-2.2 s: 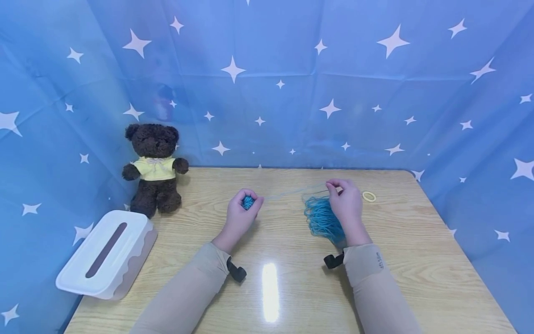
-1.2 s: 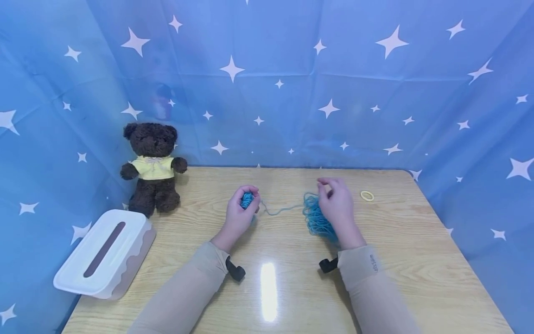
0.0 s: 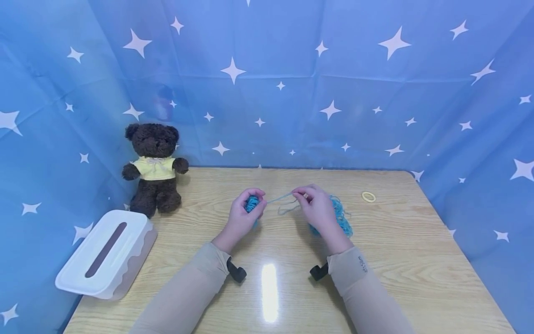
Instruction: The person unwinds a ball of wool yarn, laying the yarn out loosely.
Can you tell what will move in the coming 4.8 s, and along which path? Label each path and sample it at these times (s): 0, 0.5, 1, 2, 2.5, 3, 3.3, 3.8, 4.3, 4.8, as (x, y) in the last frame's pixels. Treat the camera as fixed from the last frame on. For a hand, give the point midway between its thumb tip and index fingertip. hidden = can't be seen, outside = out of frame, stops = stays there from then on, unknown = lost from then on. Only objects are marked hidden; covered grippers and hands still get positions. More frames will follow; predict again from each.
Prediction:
right hand: (299, 193) (331, 182) (349, 190) (278, 206) (295, 195) (335, 179) (345, 185) (342, 188) (276, 206) (303, 194)

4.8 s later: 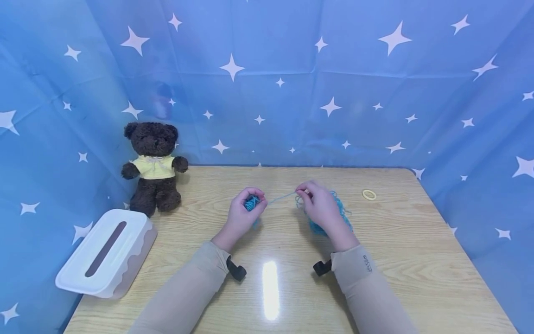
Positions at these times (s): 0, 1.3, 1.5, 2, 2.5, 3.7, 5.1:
right hand: (303, 192) (329, 184) (297, 190) (281, 202) (308, 185) (344, 192) (285, 200)

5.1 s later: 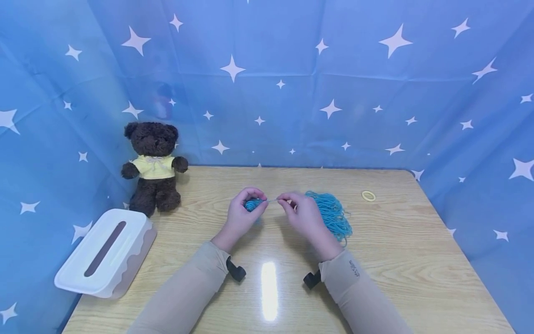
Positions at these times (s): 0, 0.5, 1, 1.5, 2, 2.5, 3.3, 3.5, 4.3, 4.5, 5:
right hand: (285, 200) (309, 185) (336, 183) (345, 190) (328, 184) (277, 207) (328, 181) (337, 180) (344, 189) (328, 181) (275, 207)

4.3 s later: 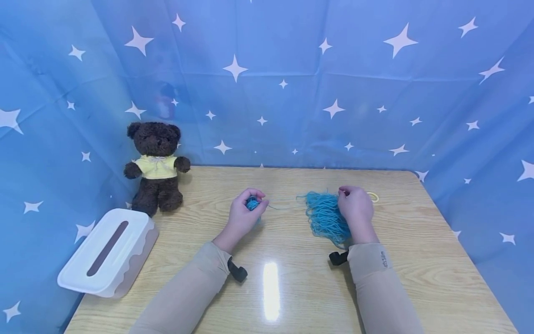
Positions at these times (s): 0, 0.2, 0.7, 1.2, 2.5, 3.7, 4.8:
right hand: (347, 189) (331, 182) (277, 207) (302, 195) (343, 186) (321, 180) (336, 185)

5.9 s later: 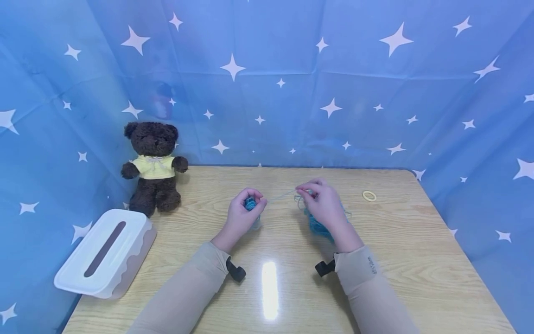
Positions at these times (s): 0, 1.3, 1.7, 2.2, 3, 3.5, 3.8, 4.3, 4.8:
right hand: (303, 190) (347, 194) (343, 188) (278, 209) (308, 185) (336, 175) (346, 171) (352, 175) (344, 186)

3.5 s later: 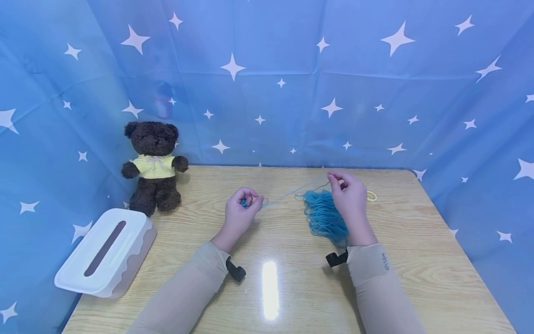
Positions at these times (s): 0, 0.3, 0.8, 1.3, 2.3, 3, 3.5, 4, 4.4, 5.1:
right hand: (336, 175) (346, 171) (352, 175) (344, 186) (290, 193) (321, 177) (342, 176) (349, 185) (347, 191) (276, 203)

